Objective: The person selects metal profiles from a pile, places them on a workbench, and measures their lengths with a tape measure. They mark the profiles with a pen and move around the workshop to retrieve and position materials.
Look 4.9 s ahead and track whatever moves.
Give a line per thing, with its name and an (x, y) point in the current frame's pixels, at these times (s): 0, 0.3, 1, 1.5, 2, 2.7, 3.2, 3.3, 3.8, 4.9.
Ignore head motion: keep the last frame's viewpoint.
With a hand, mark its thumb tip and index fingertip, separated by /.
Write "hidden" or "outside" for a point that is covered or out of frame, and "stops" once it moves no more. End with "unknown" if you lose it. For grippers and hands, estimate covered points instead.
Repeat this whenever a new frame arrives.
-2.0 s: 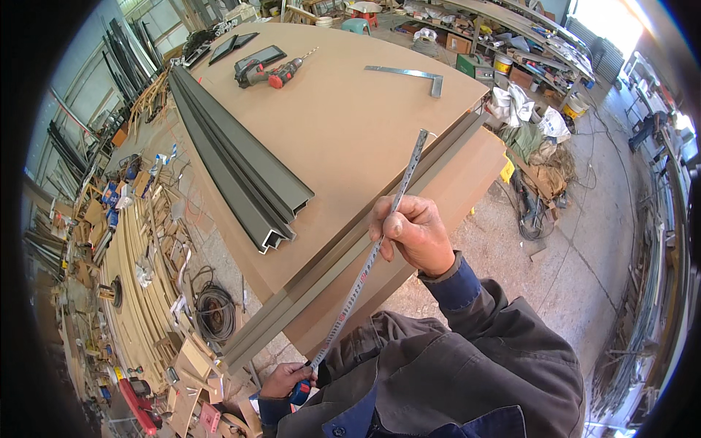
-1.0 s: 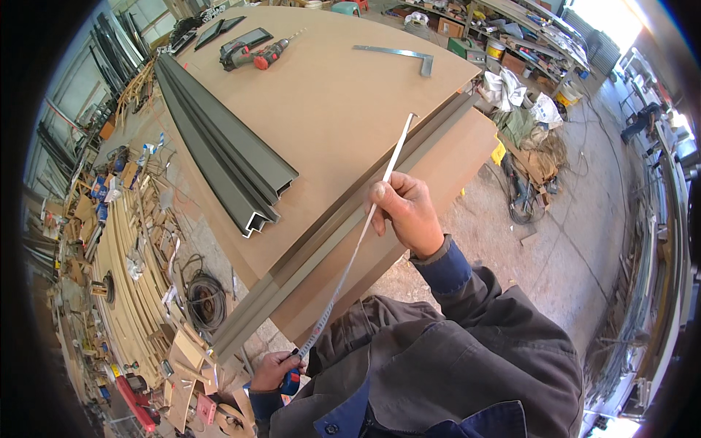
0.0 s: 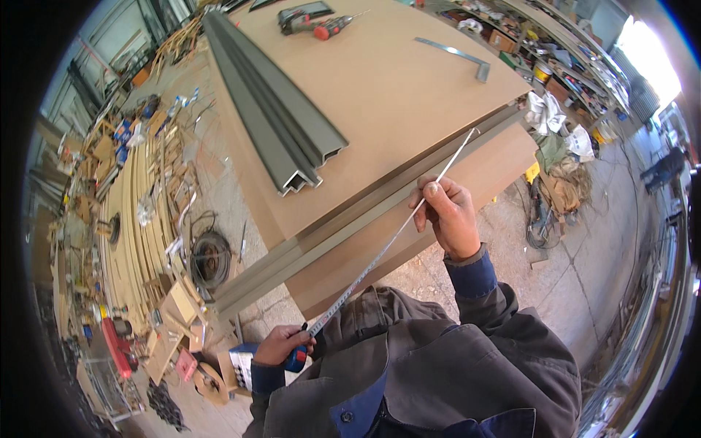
blue and red tape measure: (296, 357) (302, 363) (256, 375) (209, 356) (171, 296) (157, 200) (146, 143) (142, 140) (155, 149) hidden
left hand: (307, 334)/(313, 342) (317, 337)/(325, 345) (244, 353)/(258, 357) (196, 340)/(209, 341) (164, 284)/(174, 284) (159, 186)/(165, 192) (150, 133)/(153, 132) (146, 130)/(149, 129) (150, 142)/(159, 143) (189, 287)/(187, 295)
right hand: (430, 185)/(416, 190) (365, 262)/(358, 266) (251, 334)/(247, 327) (205, 276)/(207, 271) (187, 239)/(192, 233) (181, 195)/(186, 196) (180, 149)/(185, 151) (178, 146)/(183, 148) (176, 142)/(178, 147) (212, 164)/(216, 164)

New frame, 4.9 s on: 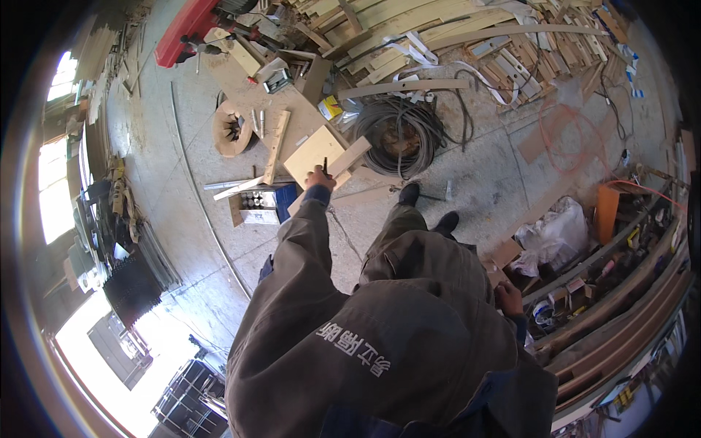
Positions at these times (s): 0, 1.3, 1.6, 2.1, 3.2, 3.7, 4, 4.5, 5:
blue and red tape measure: hidden (532, 100) (594, 74) hidden hidden hidden hidden hidden hidden
left hand: (333, 180)/(320, 167) (535, 116)/(526, 105) (598, 87)/(590, 74) (622, 81)/(614, 77) unknown
right hand: (496, 287)/(494, 288) (598, 219)/(593, 221) (619, 207)/(614, 206) (643, 174)/(639, 175) (673, 156)/(671, 157) unknown

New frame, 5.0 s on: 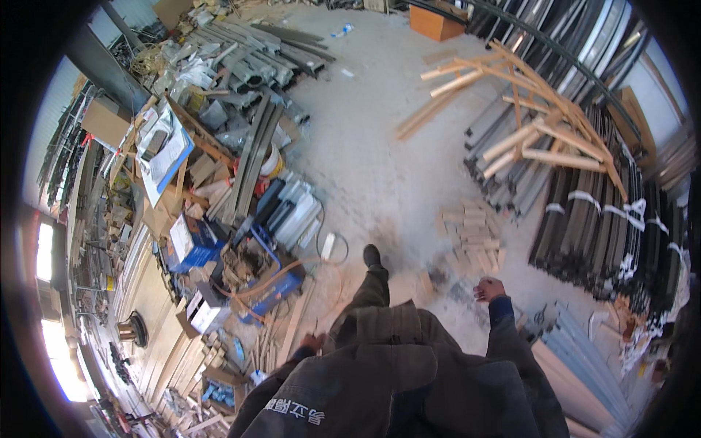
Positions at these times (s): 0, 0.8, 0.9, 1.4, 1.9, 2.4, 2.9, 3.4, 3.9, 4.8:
left hand: (326, 335)/(312, 337) (309, 139)/(301, 149) (309, 149)/(300, 158) (320, 88)/(314, 98) (342, 19)/(338, 26) (344, 31)/(340, 37) outside outside outside outside
right hand: (480, 280)/(477, 280) (427, 171)/(428, 177) (427, 148)/(428, 148) (403, 59)/(402, 64) (420, 58)/(422, 62) outside (402, 14)/(404, 18) outside outside outside

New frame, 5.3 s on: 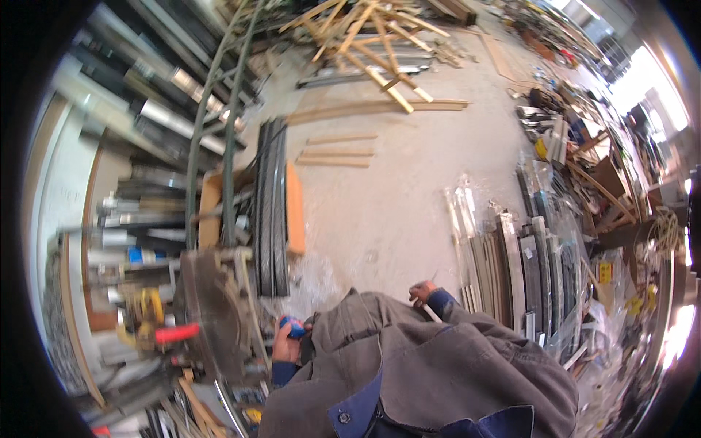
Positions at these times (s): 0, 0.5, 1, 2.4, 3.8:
blue and red tape measure: (292, 328) (335, 195) hidden hidden hidden
left hand: (286, 324)/(286, 315) (337, 183)/(337, 187) (388, 124)/(384, 128) (456, 61)/(454, 63) (506, 22)/(503, 24)
right hand: (410, 288)/(408, 293) (438, 265)/(438, 273) (451, 223)/(449, 231) (524, 93)/(522, 95) (540, 44)/(540, 45)

